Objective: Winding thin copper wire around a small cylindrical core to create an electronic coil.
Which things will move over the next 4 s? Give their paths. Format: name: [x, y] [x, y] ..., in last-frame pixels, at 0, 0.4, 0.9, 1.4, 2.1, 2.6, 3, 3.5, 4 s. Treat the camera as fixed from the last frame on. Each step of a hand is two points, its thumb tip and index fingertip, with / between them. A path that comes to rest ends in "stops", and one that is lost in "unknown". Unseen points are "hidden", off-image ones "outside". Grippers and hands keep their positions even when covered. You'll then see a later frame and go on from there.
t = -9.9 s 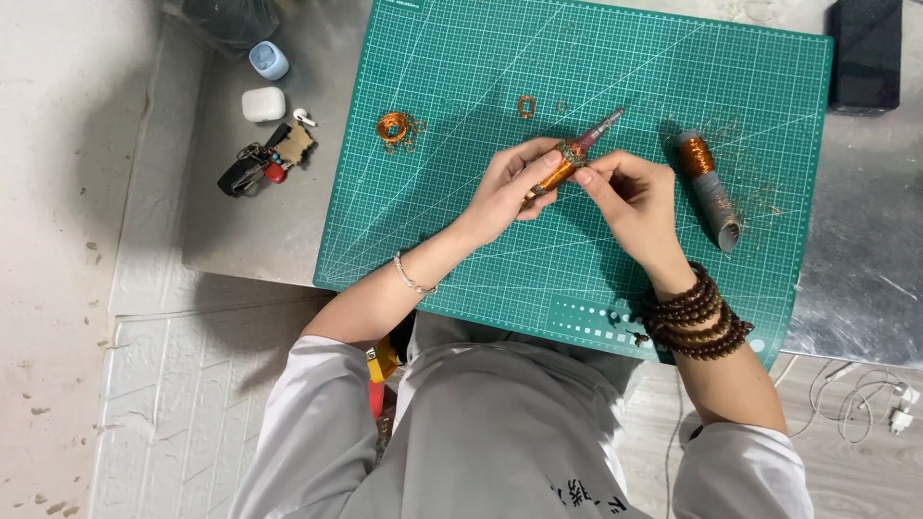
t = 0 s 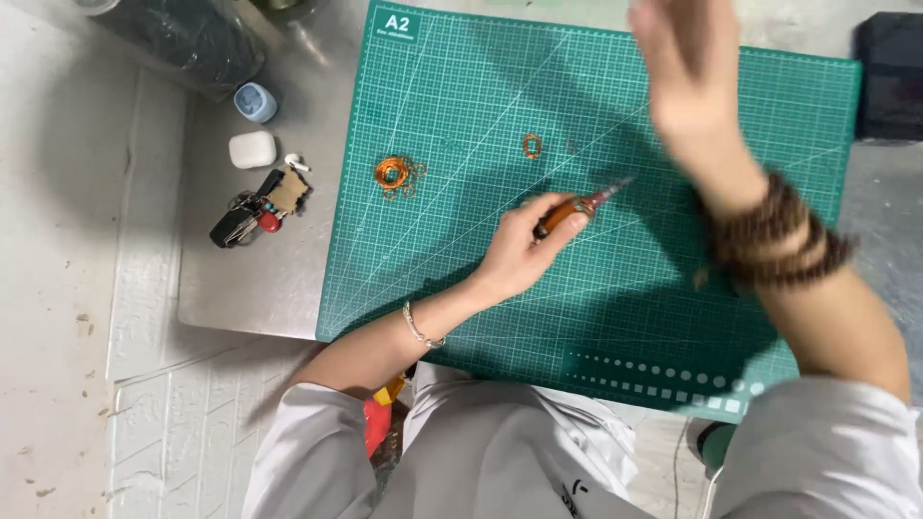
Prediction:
left hand: [583, 221]/[583, 208] [571, 211]/[572, 192] [569, 216]/[589, 212] [573, 215]/[594, 204] [569, 216]/[586, 210] [567, 210]/[589, 220] [571, 213]/[594, 215] stops

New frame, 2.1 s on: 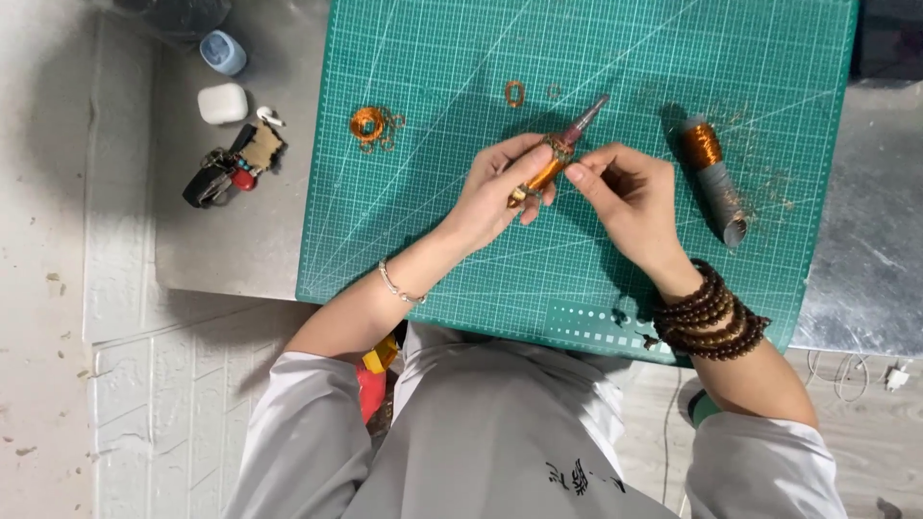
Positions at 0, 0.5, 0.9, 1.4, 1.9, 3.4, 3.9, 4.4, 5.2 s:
left hand: [546, 158]/[565, 153] [544, 150]/[568, 163] [548, 153]/[573, 158] [542, 150]/[577, 159] [547, 151]/[575, 154] [547, 158]/[574, 159] [552, 164]/[575, 170] [557, 170]/[574, 162] [555, 169]/[575, 153]

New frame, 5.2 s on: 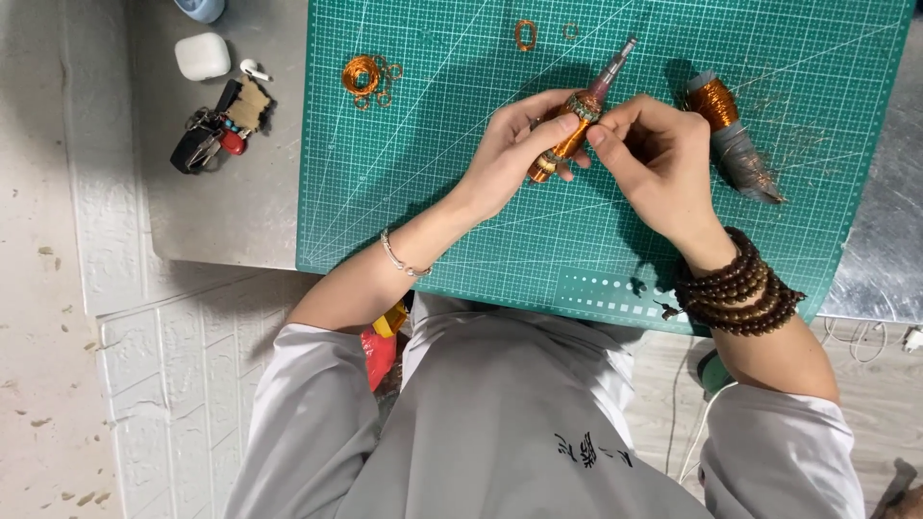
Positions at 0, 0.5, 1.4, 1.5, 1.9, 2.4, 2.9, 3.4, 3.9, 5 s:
copper-wound motor armature with metal shaft: [575, 120] [579, 123] [568, 106] [568, 106] [557, 96] [564, 97] [566, 102] [570, 104] [566, 107] [548, 96]
left hand: [576, 122]/[599, 103] [586, 130]/[604, 105] [575, 116]/[585, 86] [574, 116]/[584, 87] [561, 104]/[571, 74] [571, 117]/[574, 78] [571, 123]/[578, 82] [573, 127]/[581, 86] [572, 127]/[580, 85] [549, 107]/[568, 64]
right hand: [589, 129]/[595, 143] [590, 128]/[591, 149] [637, 131]/[631, 139] [639, 129]/[634, 138] [654, 121]/[648, 130] [601, 121]/[617, 69] [597, 131]/[600, 127] [614, 129]/[617, 130] [624, 126]/[624, 133] [669, 101]/[670, 107]

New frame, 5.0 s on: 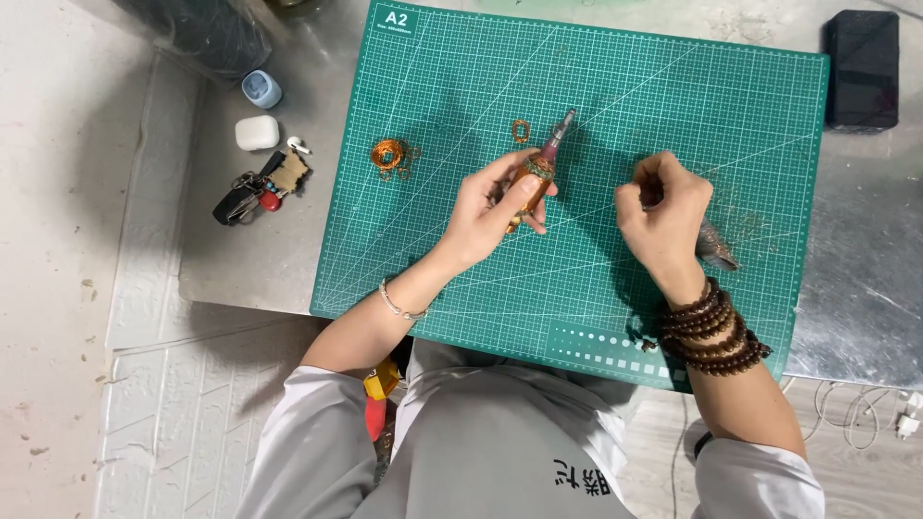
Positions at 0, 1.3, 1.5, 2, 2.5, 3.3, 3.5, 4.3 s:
copper-wound motor armature with metal shaft: [535, 176] [505, 152] [502, 148] [483, 137] [529, 171] [528, 167] [527, 173] [521, 162]
thin copper wire strand: hidden hidden hidden [596, 141] [555, 186] [562, 185] stops
left hand: [536, 184]/[551, 154] [501, 155]/[517, 128] [497, 150]/[513, 128] [480, 139]/[501, 119] [525, 171]/[547, 151] [535, 168]/[553, 152] [534, 167]/[555, 154] [530, 172]/[526, 148]
right hand: [632, 186]/[632, 190] [694, 164]/[697, 172] [700, 165]/[700, 171] [709, 154]/[707, 119] [566, 188]/[552, 189] [578, 186]/[565, 188] [577, 186]/[567, 186] [575, 186]/[571, 203]

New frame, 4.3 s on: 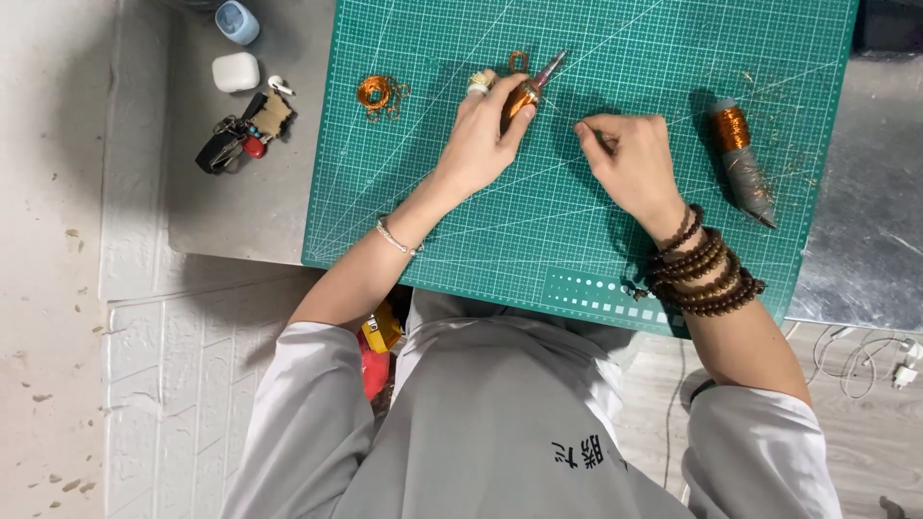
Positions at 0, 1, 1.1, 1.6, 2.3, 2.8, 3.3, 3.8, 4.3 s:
copper-wound motor armature with metal shaft: [521, 98] [525, 93] [525, 94] [529, 86] [526, 77] [517, 74] [522, 76] [522, 80] [517, 87]
thin copper wire strand: [564, 118] [555, 140] [555, 140] [554, 137] [554, 134] [550, 135] [552, 132] [583, 111] [592, 114]
left hand: [530, 108]/[526, 82] [536, 109]/[522, 90] [536, 110]/[522, 89] [529, 101]/[547, 65] [521, 115]/[548, 103] [529, 85]/[543, 68] [534, 85]/[518, 79] [538, 93]/[529, 54] [541, 99]/[527, 52]
right hand: [578, 123]/[574, 143] [564, 161]/[563, 164] [565, 161]/[561, 164] [566, 160]/[559, 163] [566, 159]/[562, 162] [563, 159]/[566, 164] [567, 158]/[567, 162] [616, 123]/[609, 131] [628, 119]/[617, 129]

